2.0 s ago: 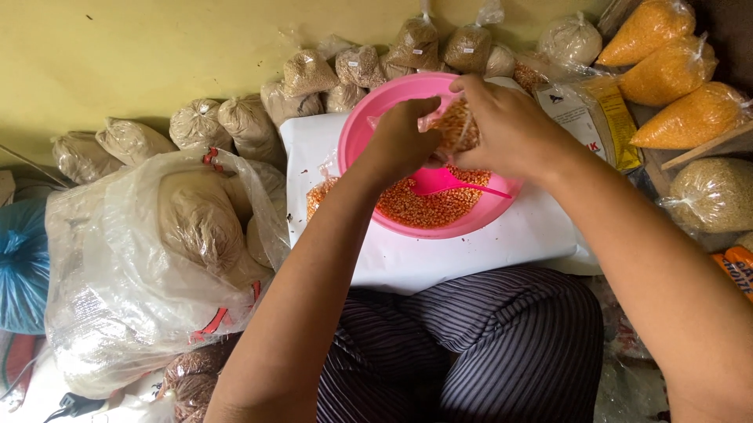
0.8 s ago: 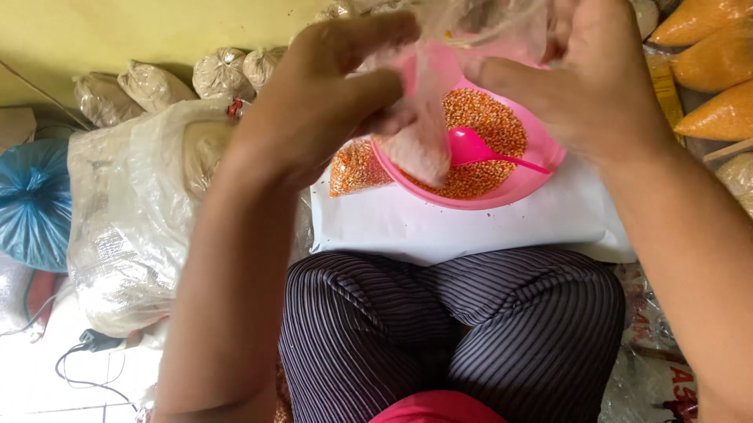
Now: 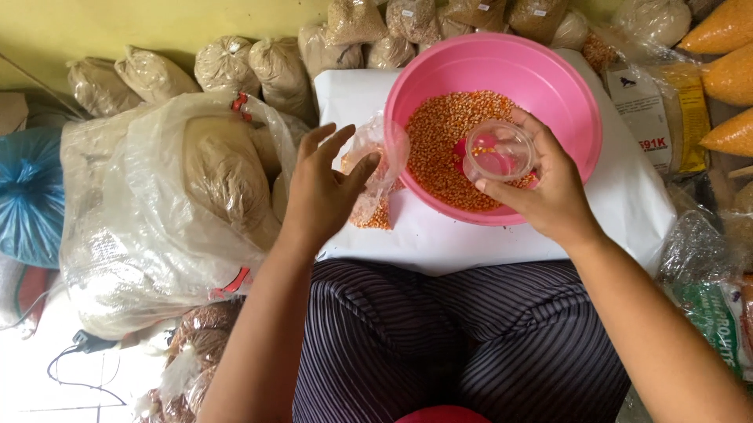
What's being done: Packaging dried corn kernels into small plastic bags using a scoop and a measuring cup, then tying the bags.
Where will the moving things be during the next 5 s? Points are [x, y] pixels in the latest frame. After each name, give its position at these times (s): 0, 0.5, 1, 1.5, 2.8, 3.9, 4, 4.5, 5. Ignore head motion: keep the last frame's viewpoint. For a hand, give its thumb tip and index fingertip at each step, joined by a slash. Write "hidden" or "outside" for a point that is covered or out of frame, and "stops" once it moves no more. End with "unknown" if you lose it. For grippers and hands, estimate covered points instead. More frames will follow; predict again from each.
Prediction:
clear plastic measuring cup: [499, 154] [490, 162] [456, 148] [462, 151] [472, 158] stops
pink plastic scoop: [480, 150] [480, 150] [506, 124] [470, 131] [521, 123] [529, 134] [520, 139] [506, 138] [512, 111]
left hand: [374, 161]/[346, 131] [513, 205]/[500, 143] [492, 166]/[451, 122] [484, 173]/[451, 133] [488, 176]/[447, 136] stops
right hand: [481, 187]/[511, 108] [496, 206]/[511, 116] [534, 145]/[532, 156] [506, 161]/[497, 168] [570, 141]/[569, 130] [575, 154]/[573, 146] [567, 162]/[564, 151] [551, 161]/[554, 151] [545, 113]/[538, 137]

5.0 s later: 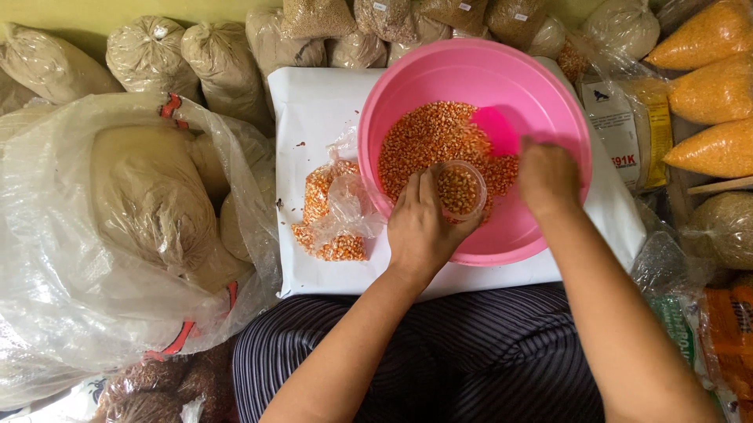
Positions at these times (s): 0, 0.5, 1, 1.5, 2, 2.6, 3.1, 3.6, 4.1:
clear plastic measuring cup: [458, 193] [458, 193] [458, 193] [462, 193] [462, 201] [465, 197] [467, 198] [480, 209] [507, 212]
pink plastic scoop: [497, 132] [507, 165] [528, 169] [517, 168] [500, 184] [510, 158] [520, 166] [519, 228] [519, 228]
left hand: [481, 213]/[437, 168] [480, 211]/[433, 169] [478, 212]/[437, 169] [486, 215]/[434, 168] [489, 215]/[436, 175] [488, 227]/[444, 178] [488, 228]/[447, 177] [485, 241]/[461, 186] [410, 203]/[395, 191]
right hand: [533, 138]/[522, 162] [561, 189]/[551, 174] [581, 199]/[576, 182] [569, 209]/[570, 175] [549, 223]/[541, 192] [550, 197]/[548, 172] [552, 201]/[555, 180] [463, 254]/[495, 179] [483, 250]/[517, 174]

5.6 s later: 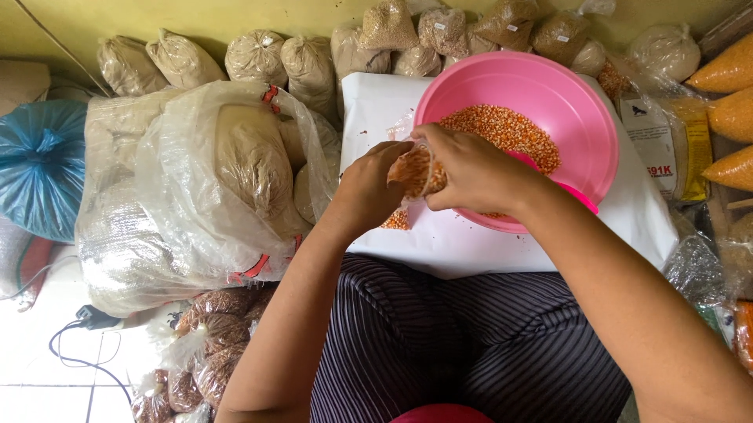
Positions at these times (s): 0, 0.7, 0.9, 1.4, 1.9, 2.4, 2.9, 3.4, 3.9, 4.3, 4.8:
clear plastic measuring cup: [424, 168] [401, 155] [414, 151] [563, 160] [484, 154] [482, 152] [486, 153] [485, 162] stops
pink plastic scoop: [535, 170] [535, 170] [535, 170] [535, 170] [531, 163] [527, 112] [529, 150] [535, 147] [528, 144] [551, 126] [507, 183]
small clear plastic bag of corn: [399, 197] [389, 190] [386, 189] [409, 191] stops
left hand: [393, 186]/[409, 144] [378, 174]/[390, 134] [381, 167]/[393, 127] [563, 219]/[496, 139] [507, 170]/[467, 133] [508, 168]/[474, 129] [505, 174]/[470, 136] [504, 175]/[472, 138] [504, 175]/[475, 140] [494, 184]/[469, 142] [500, 180]/[469, 143]
right hand: [440, 202]/[422, 141] [427, 164]/[397, 127] [425, 173]/[392, 111] [549, 202]/[583, 125] [543, 180]/[558, 171] [549, 131]/[547, 126] [560, 163]/[553, 153] [576, 174]/[572, 161] [573, 166]/[571, 155] [597, 146]/[599, 134] [514, 182]/[512, 189]

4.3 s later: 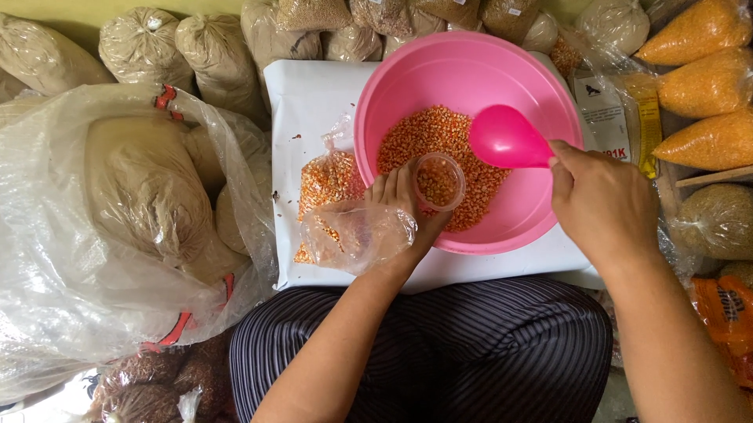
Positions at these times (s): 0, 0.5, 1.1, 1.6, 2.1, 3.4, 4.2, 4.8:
pink plastic scoop: [511, 140] [461, 195] [497, 168] [477, 171] [478, 166] [502, 157] [478, 166] [468, 186]
right hand: [563, 164]/[563, 147] [469, 195]/[467, 199] [546, 193]/[537, 181] [529, 200]/[523, 185] [533, 195]/[528, 177] [553, 185]/[546, 170] [535, 196]/[528, 174] [500, 225]/[496, 194]

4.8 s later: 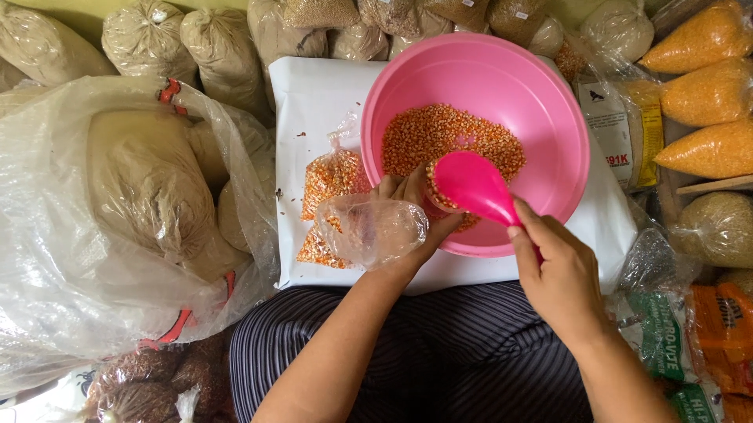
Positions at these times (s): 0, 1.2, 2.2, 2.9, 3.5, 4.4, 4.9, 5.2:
clear plastic measuring cup: [447, 192] [451, 193] [535, 242] [397, 254] [378, 229] [525, 214] [508, 223] [451, 171]
pink plastic scoop: [478, 188] [483, 163] [472, 170] stops
left hand: [468, 216]/[429, 168] [470, 225]/[428, 171] [409, 288]/[399, 266] [332, 280]/[355, 209] [337, 274]/[358, 203] [484, 367]/[493, 349] [504, 267]/[503, 200] [470, 197]/[439, 149]
right hand: [509, 229]/[506, 196] [504, 204]/[511, 178] [514, 284]/[544, 192] [397, 307]/[388, 213] [383, 279]/[394, 198] [523, 256]/[528, 164] [515, 264]/[501, 199] [513, 186]/[515, 155]

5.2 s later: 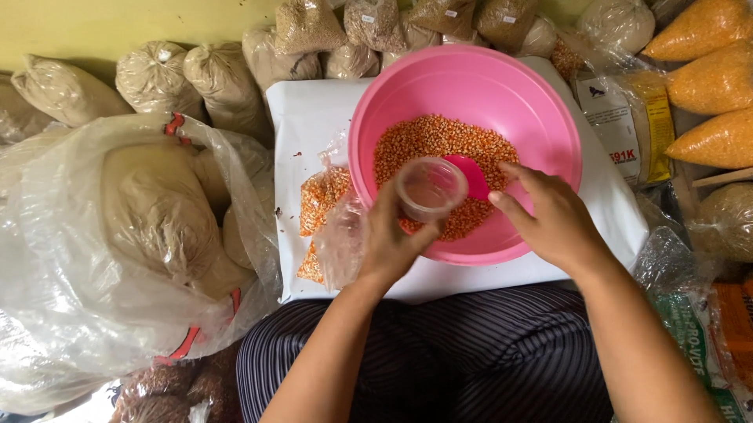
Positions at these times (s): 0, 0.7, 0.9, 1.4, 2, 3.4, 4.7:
clear plastic measuring cup: [431, 189] [412, 181] [415, 182] [442, 195] [443, 196] [431, 201] [440, 200]
pink plastic scoop: [469, 179] [432, 139] [446, 191] [511, 160] [485, 176] [445, 226] [474, 181]
left hand: [451, 214]/[418, 168] [433, 204]/[389, 162] [435, 209]/[396, 171] [447, 223]/[415, 180] [450, 225]/[418, 180] [438, 224]/[408, 191] [448, 228]/[407, 182]
right hand: [499, 198]/[501, 167] [467, 165]/[464, 169] [468, 196]/[461, 203] [570, 197]/[561, 176] [548, 209]/[539, 189] [471, 214]/[459, 215] [539, 217]/[528, 194]

